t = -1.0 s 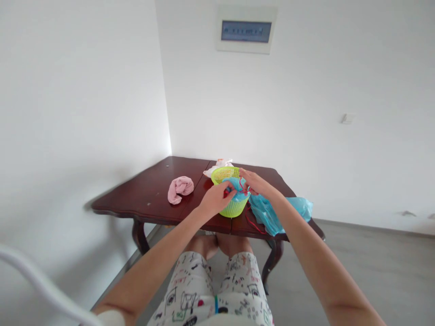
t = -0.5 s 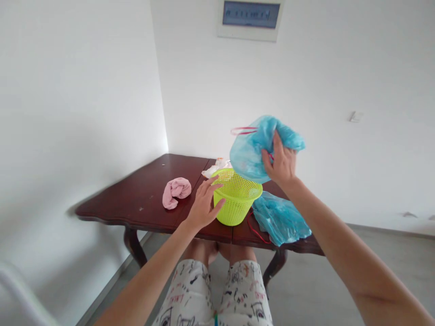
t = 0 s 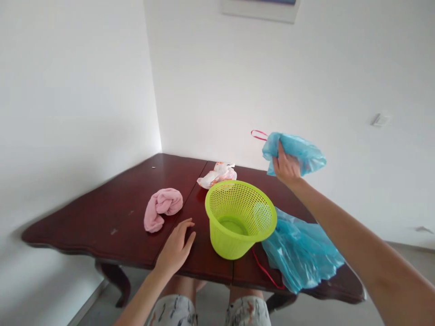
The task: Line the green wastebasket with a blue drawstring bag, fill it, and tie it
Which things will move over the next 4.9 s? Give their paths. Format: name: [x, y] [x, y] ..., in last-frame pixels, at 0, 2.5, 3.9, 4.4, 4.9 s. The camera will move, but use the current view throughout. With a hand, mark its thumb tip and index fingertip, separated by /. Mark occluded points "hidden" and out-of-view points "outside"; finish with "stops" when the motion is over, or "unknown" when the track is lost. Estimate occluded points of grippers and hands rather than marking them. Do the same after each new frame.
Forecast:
small tied blue drawstring bag: [294, 154] [265, 187] stops
blue drawstring bin liner: [299, 251] [236, 322] outside outside outside
left hand: [192, 231]/[194, 226] [182, 283]/[187, 269] outside outside outside
right hand: [273, 156]/[280, 144] outside outside outside outside

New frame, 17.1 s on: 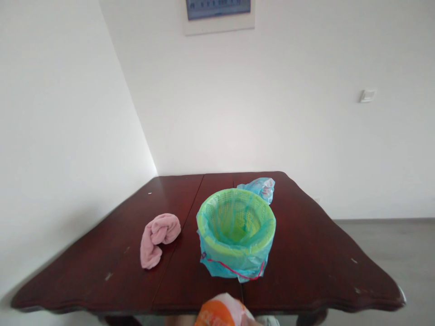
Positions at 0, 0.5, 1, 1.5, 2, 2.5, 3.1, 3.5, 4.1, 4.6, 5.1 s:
blue drawstring bin liner: [236, 234] [236, 234] [236, 234] [237, 236] [234, 231] [239, 236] [241, 209] [244, 213] [244, 251] [225, 287] [236, 320]
white and orange plastic bag: hidden hidden [231, 212] [237, 233] [237, 233] [237, 233] [237, 233] [237, 233] hidden hidden hidden

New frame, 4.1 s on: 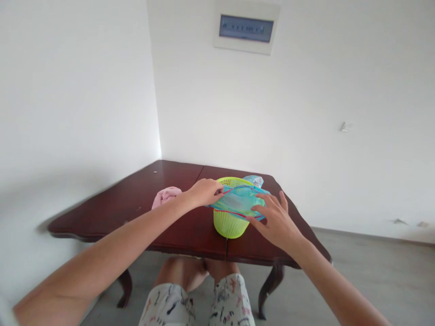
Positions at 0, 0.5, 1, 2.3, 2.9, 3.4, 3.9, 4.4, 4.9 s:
blue drawstring bin liner: [239, 200] [229, 210] [238, 209] [256, 194] [254, 202] [247, 216] [247, 222] [247, 224] [230, 235]
left hand: [225, 196]/[219, 197] [229, 177]/[224, 182] [237, 176]/[233, 182] [219, 147]/[207, 133] [237, 147]/[225, 132] [261, 164]/[256, 137] [271, 180]/[262, 154] [250, 159]/[249, 147] [263, 165]/[260, 149]
right hand: [250, 216]/[253, 214] [232, 223]/[235, 214] [229, 219]/[231, 215] [316, 163]/[309, 167] [289, 157]/[318, 132] [249, 171]/[262, 138] [251, 191]/[254, 145] [244, 192]/[244, 189] [236, 190]/[233, 188]

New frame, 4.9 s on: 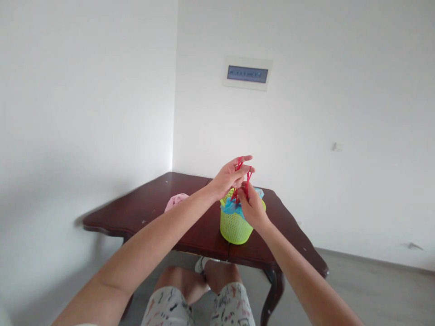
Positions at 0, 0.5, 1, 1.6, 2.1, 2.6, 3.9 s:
blue drawstring bin liner: [233, 206] [237, 215] [238, 209] [239, 213] [239, 214] [239, 212] [241, 215]
left hand: [253, 168]/[253, 160] [242, 158]/[248, 163] [252, 181]/[249, 191] [252, 189]/[246, 186] [253, 190]/[246, 202] [245, 179]/[242, 187] [243, 189]/[249, 195]
right hand: [237, 187]/[236, 187] [233, 190]/[229, 204] [245, 186]/[243, 202] [245, 191]/[240, 206] [244, 193]/[240, 208] [248, 192]/[239, 201] [246, 204]/[243, 201]

